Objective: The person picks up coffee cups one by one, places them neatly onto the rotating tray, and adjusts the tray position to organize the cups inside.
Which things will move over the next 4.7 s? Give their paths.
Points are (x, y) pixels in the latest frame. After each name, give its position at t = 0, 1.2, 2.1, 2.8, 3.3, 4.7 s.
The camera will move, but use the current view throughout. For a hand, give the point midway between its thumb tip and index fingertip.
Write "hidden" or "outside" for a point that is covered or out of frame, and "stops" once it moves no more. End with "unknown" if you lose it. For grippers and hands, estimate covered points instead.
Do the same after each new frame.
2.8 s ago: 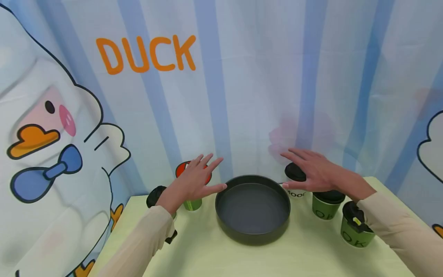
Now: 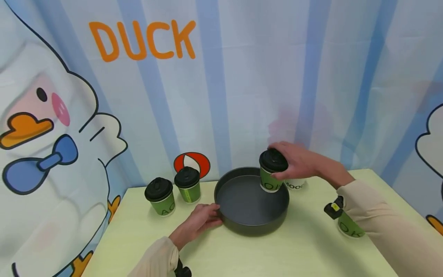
green cup with black lid: (273, 171) (224, 191) (225, 183) stops
green cup with black lid: (350, 224) (350, 224) (350, 224) (350, 224) (359, 218) (330, 198)
left hand: (220, 202) (219, 202) (219, 202) (223, 211) (217, 201) (218, 203)
right hand: (266, 160) (219, 181) (262, 173) (328, 185) (342, 191) (316, 179)

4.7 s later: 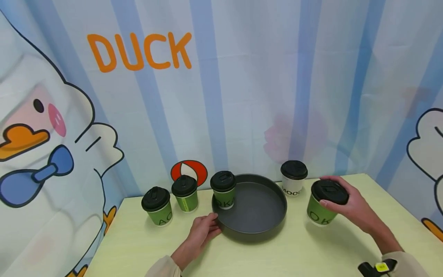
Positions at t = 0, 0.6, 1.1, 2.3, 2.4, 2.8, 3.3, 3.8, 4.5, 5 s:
green cup with black lid: (326, 202) (256, 199) (237, 207) (225, 187) stops
right hand: (313, 184) (248, 183) (229, 192) (285, 187) (287, 192) (277, 198) (278, 209) (277, 202) (277, 201) (278, 207)

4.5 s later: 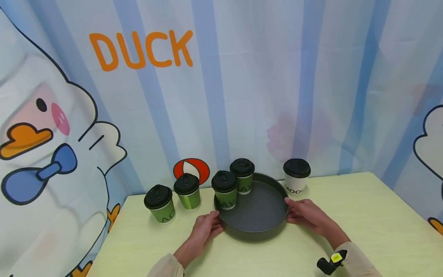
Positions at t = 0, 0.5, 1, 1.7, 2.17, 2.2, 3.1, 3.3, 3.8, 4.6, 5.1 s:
white cup with black lid: (296, 176) (296, 176) (296, 176) (296, 176) (295, 178) (295, 178) (299, 178) (299, 169) (274, 167) (239, 194) (233, 201)
right hand: (280, 200) (280, 206) (303, 173) (283, 162) (285, 164) (285, 164) (289, 163) (289, 156) (268, 153) (233, 178) (229, 186)

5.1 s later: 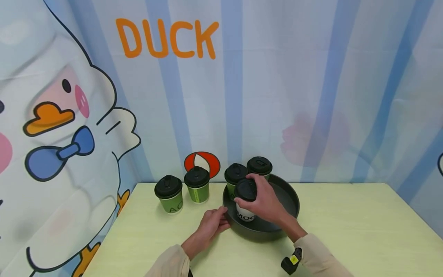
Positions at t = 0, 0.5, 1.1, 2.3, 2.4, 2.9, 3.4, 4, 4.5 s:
right hand: (239, 184) (235, 187) (234, 187) (287, 196) (288, 198) (290, 202) (289, 204) (289, 201) (289, 205)

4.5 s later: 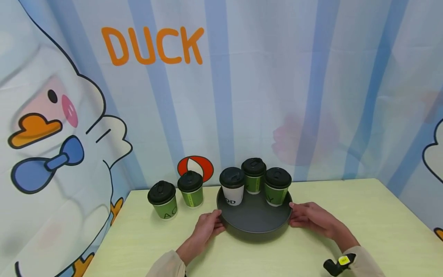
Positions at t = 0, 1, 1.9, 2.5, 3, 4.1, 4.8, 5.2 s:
green cup with black lid: (163, 200) (163, 200) (163, 200) (167, 199) (167, 202) (220, 184) (235, 195) (236, 198)
left hand: (221, 208) (221, 208) (183, 171) (173, 183) (173, 185) (223, 169) (235, 179) (237, 183)

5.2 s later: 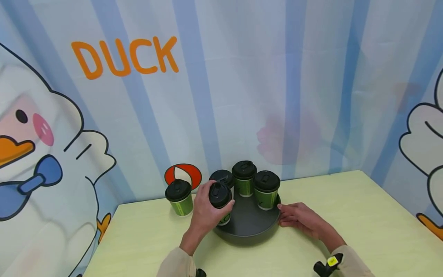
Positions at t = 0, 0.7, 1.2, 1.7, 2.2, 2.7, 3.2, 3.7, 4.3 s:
left hand: (224, 187) (226, 190) (227, 193) (218, 188) (206, 204) (208, 206) stops

